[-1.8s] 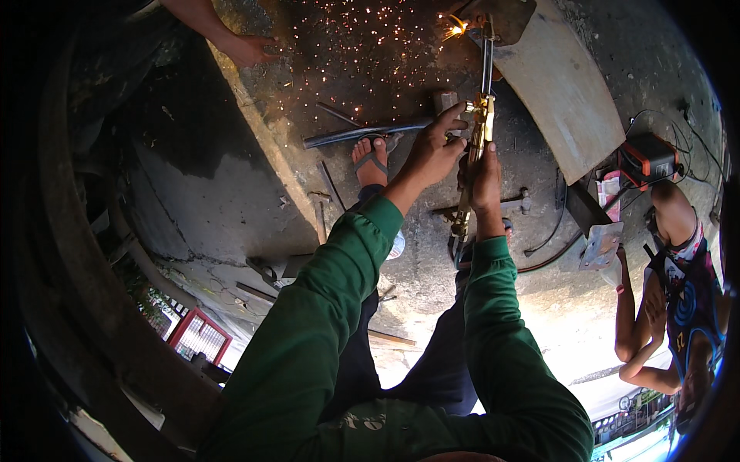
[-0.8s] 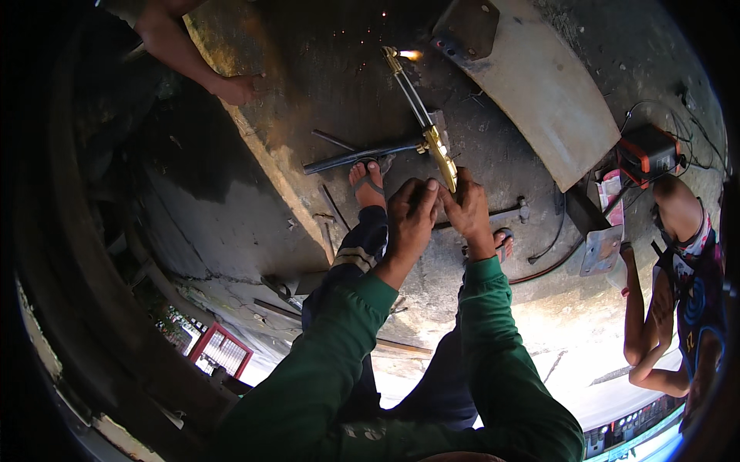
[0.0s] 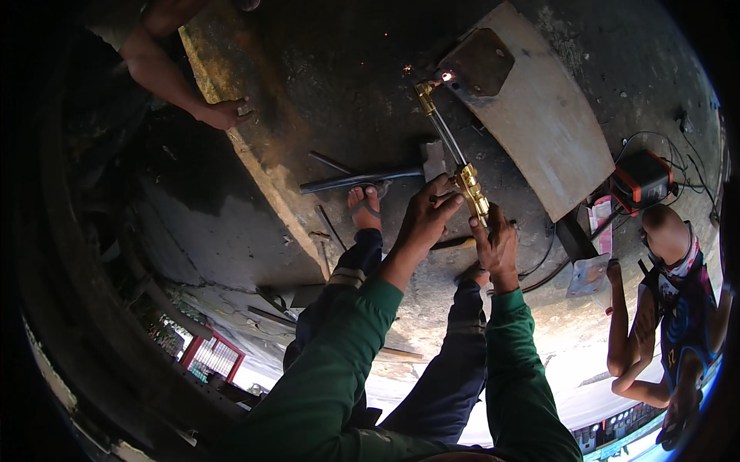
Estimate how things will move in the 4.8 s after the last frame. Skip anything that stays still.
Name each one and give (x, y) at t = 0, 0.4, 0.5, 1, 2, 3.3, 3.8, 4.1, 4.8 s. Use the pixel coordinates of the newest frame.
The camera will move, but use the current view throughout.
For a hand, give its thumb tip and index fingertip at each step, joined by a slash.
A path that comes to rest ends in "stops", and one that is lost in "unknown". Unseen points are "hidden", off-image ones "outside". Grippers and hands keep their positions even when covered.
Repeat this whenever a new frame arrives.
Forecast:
brass gas cutting torch: (472, 193) (474, 188) (476, 185) (476, 185) (472, 187) (476, 183) (490, 179) stops
left hand: (460, 196)/(447, 176) (464, 196)/(453, 171) (465, 195)/(452, 170) (456, 187)/(448, 170) (450, 187)/(446, 170) (452, 186)/(444, 166) (464, 192)/(456, 164) stops
right hand: (470, 218)/(485, 204) (472, 210)/(485, 202) (473, 209)/(486, 205) (475, 209)/(484, 210) (470, 212)/(482, 217) (479, 205)/(479, 212) (505, 199)/(480, 208) stops

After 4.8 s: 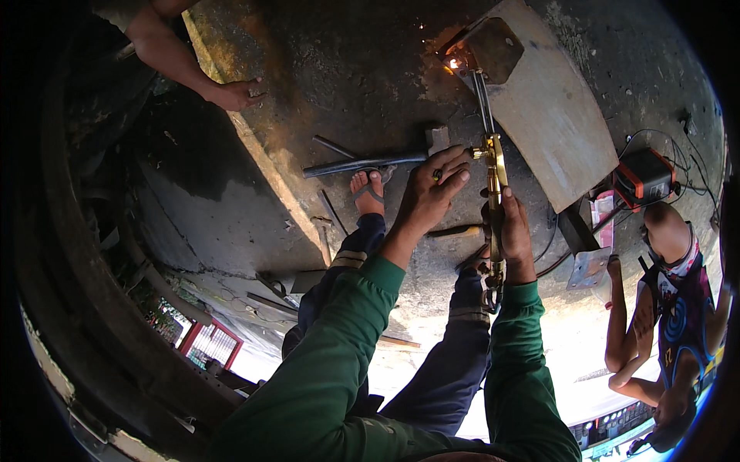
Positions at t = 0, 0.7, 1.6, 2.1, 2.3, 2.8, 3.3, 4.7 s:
brass gas cutting torch: (496, 165) (478, 192) (524, 187) (525, 159) (522, 149) (525, 145) (527, 146) (521, 145)
left hand: (466, 174)/(461, 146) (437, 193)/(436, 193) (532, 291)/(515, 283) (540, 320)/(535, 297) (515, 332)/(516, 319) (493, 348)/(492, 339) (485, 280)/(478, 262) (520, 146)/(520, 139)
right hand: (509, 186)/(484, 195) (469, 229)/(481, 221) (533, 209)/(517, 209) (545, 182)/(525, 187) (541, 162)/(524, 177) (546, 153)/(518, 170) (547, 157)/(520, 170) (540, 159)/(515, 172)

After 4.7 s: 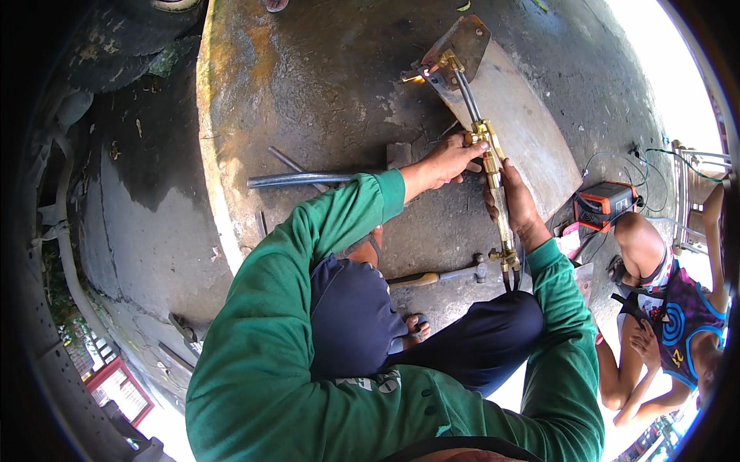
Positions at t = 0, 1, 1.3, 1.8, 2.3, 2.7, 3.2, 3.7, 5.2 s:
brass gas cutting torch: (488, 148) (515, 178) (545, 191) (592, 205) (605, 161) (597, 169) (572, 194) (587, 210) (522, 174)
left hand: (487, 145)/(485, 148) (450, 226)/(443, 219) (479, 267)/(483, 256) (583, 263)/(568, 253) (570, 177)/(560, 173) (567, 176)/(555, 173) (572, 185)/(559, 181) (581, 199)/(563, 190) (550, 275)/(561, 253)
right hand: (508, 160)/(482, 180) (506, 220)/(511, 216) (528, 228)/(531, 224) (602, 228)/(576, 209) (610, 179)/(580, 168) (571, 180)/(561, 180) (539, 199)/(533, 197) (557, 211)/(554, 210) (502, 194)/(497, 189)

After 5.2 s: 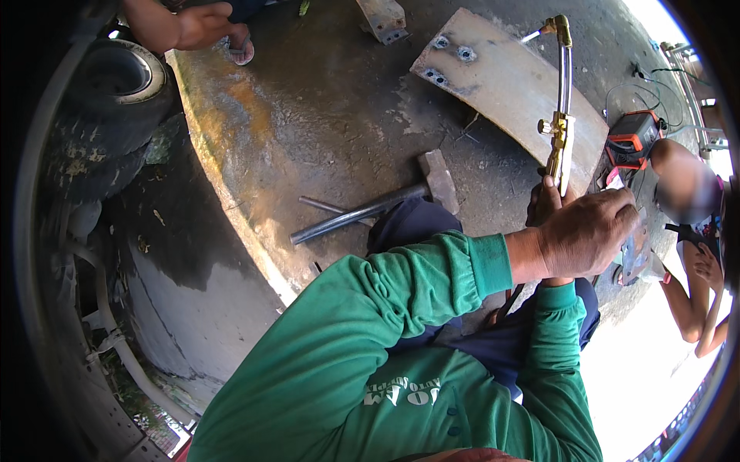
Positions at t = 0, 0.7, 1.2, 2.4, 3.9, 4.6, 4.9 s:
brass gas cutting torch: (561, 148) (553, 150) (554, 160) (578, 132) (563, 135) (587, 97) (592, 111)
left hand: (619, 246)/(624, 223) (613, 286)/(613, 269) (634, 314)/(632, 289) (585, 175)/(566, 169) (539, 145)/(531, 144) (629, 196)/(615, 180) (629, 223)/(618, 197)
right hand: (550, 176)/(542, 170) (535, 177)/(536, 172) (555, 196)/(541, 181) (569, 161)/(553, 159) (578, 159)/(546, 166) (599, 135)/(588, 118) (623, 173)/(605, 157)

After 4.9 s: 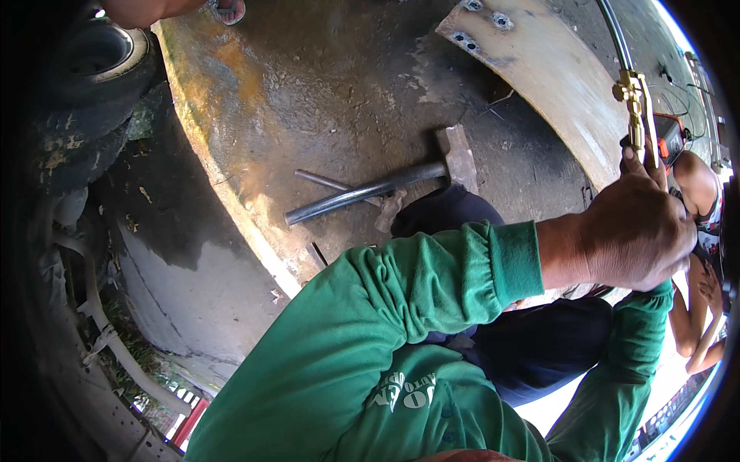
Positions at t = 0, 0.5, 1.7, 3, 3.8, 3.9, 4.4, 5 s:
brass gas cutting torch: (637, 113) (636, 113) (560, 73) (551, 73) stops
left hand: (671, 258)/(665, 227) (667, 169)/(649, 161) (546, 54)/(528, 60) (538, 47)/(511, 59) stops
right hand: (660, 188)/(643, 165) (668, 174)/(639, 158) (588, 83)/(557, 102) (578, 77)/(550, 101) stops

